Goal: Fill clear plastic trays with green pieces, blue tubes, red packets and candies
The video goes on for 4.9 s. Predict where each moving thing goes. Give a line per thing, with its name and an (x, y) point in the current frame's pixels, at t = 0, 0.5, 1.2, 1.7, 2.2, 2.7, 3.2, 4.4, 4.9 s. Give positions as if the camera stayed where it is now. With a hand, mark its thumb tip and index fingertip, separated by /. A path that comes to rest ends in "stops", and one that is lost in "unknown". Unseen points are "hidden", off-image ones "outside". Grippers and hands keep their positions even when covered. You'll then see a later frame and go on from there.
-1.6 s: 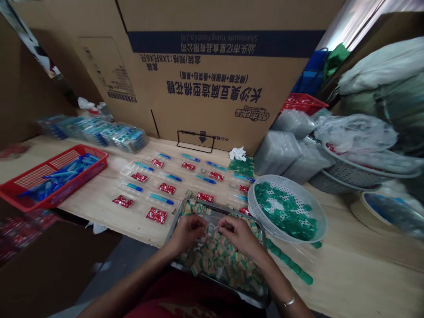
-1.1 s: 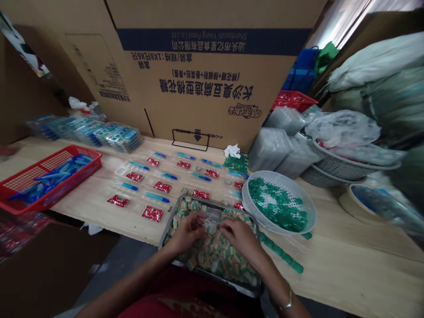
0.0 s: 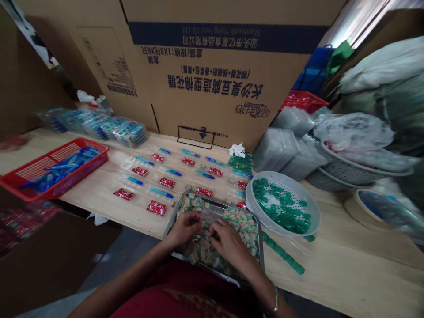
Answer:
small clear candy bag: (207, 224) (210, 230) (202, 225) (153, 212) (135, 202) (138, 202) stops
left hand: (206, 226)/(204, 220) (211, 231)/(212, 226) (206, 229)/(206, 227) (155, 212)/(153, 207) (136, 206)/(139, 203) (138, 201)/(140, 201) (202, 229)/(199, 230) (202, 218)/(203, 223) (213, 221)/(212, 212)
right hand: (214, 238)/(210, 238) (214, 233)/(213, 233) (206, 227)/(207, 230) (161, 214)/(159, 214) (141, 202)/(138, 204) (218, 217)/(216, 221) (217, 229)/(215, 232) (210, 222)/(204, 221) (214, 223)/(213, 223)

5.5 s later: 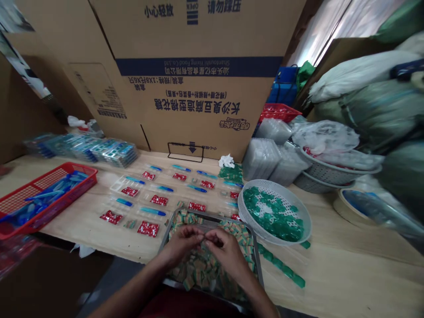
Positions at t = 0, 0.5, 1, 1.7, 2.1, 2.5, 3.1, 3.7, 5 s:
small clear candy bag: (205, 237) (203, 238) (202, 239) (138, 192) (145, 197) (147, 195) (147, 200) stops
left hand: (204, 238)/(203, 237) (203, 238)/(201, 234) (205, 237)/(205, 237) (141, 200)/(148, 197) (146, 199)/(149, 202) (144, 199)/(149, 195) (201, 253)/(199, 254) (195, 246)/(195, 244) (206, 244)/(201, 232)
right hand: (206, 243)/(203, 243) (228, 224)/(227, 225) (205, 239)/(203, 241) (218, 235)/(218, 234) (224, 239)/(222, 241) (203, 250)/(198, 252) (215, 245)/(213, 242) (208, 246)/(203, 250) (209, 237)/(206, 239)

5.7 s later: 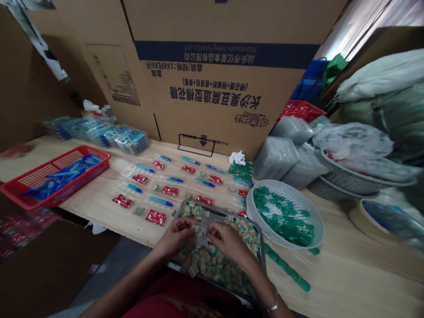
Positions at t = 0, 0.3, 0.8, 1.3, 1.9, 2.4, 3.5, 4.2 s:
metal tray of candies: (216, 249) (216, 249) (216, 249) (216, 249) (216, 249) (216, 249) (214, 246) (203, 185)
small clear candy bag: (201, 232) (199, 231) (201, 225) (201, 224) (178, 179) (177, 163) (177, 165) hidden
left hand: (198, 229)/(196, 225) (199, 231)/(196, 228) (204, 229)/(203, 223) (205, 228)/(204, 222) (179, 182)/(182, 180) (180, 161)/(177, 159) (176, 219)/(179, 216) (172, 173)/(174, 170)
right hand: (213, 235)/(207, 234) (209, 234)/(204, 235) (204, 223)/(205, 226) (203, 224)/(207, 227) (210, 222)/(209, 224) (223, 230)/(223, 234) (258, 245)/(258, 241) (233, 185)/(231, 182)

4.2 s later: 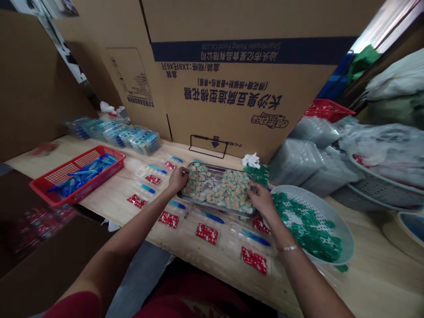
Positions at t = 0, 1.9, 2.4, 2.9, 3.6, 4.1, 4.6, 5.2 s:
metal tray of candies: (217, 187) (219, 178) stops
small clear candy bag: hidden (217, 190) hidden hidden (221, 216) (209, 205) (210, 197) (205, 197)
left hand: (185, 174)/(187, 171) (218, 188)/(216, 192) unknown
right hand: (248, 189)/(246, 186) (220, 193)/(216, 188) unknown

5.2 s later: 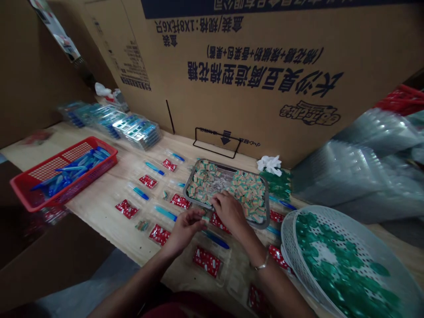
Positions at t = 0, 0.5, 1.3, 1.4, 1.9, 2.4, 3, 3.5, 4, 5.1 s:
small clear candy bag: (206, 218) (205, 209) (209, 215) (209, 214) (206, 208) (212, 230) (176, 255) (181, 248) hidden (186, 247)
left hand: (209, 222)/(206, 216) (207, 212)/(203, 204) (213, 216)/(213, 214) (212, 215)/(210, 212) (208, 212)/(206, 205) (214, 236)/(212, 230) (175, 260)/(179, 257) (178, 255)/(182, 256) (192, 245)/(192, 249) (230, 205)/(230, 204)
right hand: (213, 203)/(211, 206) (213, 200)/(211, 201) (212, 213)/(208, 214) (212, 204)/(209, 206) (217, 194)/(213, 193) (213, 234)/(214, 232) (202, 254)/(198, 251) (188, 248)/(182, 248) (236, 202)/(231, 201) (243, 198)/(237, 195)

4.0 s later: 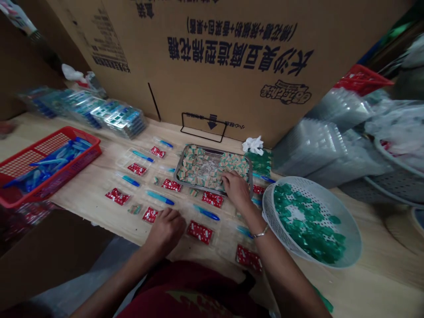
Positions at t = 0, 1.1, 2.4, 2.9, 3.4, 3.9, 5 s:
small clear candy bag: hidden hidden (217, 168) (219, 169) (218, 165) (219, 168) (227, 188)
left hand: (184, 220)/(185, 223) (217, 183)/(218, 183) (212, 169)/(214, 171) (213, 172)/(215, 172) (218, 164)/(217, 159) (221, 167)/(218, 164) (228, 194)/(223, 190)
right hand: (222, 180)/(218, 180) (228, 176)/(224, 174) (222, 172)/(218, 170) (223, 174)/(219, 172) (221, 170)/(221, 169) (221, 173)/(220, 171) (228, 195)/(229, 189)

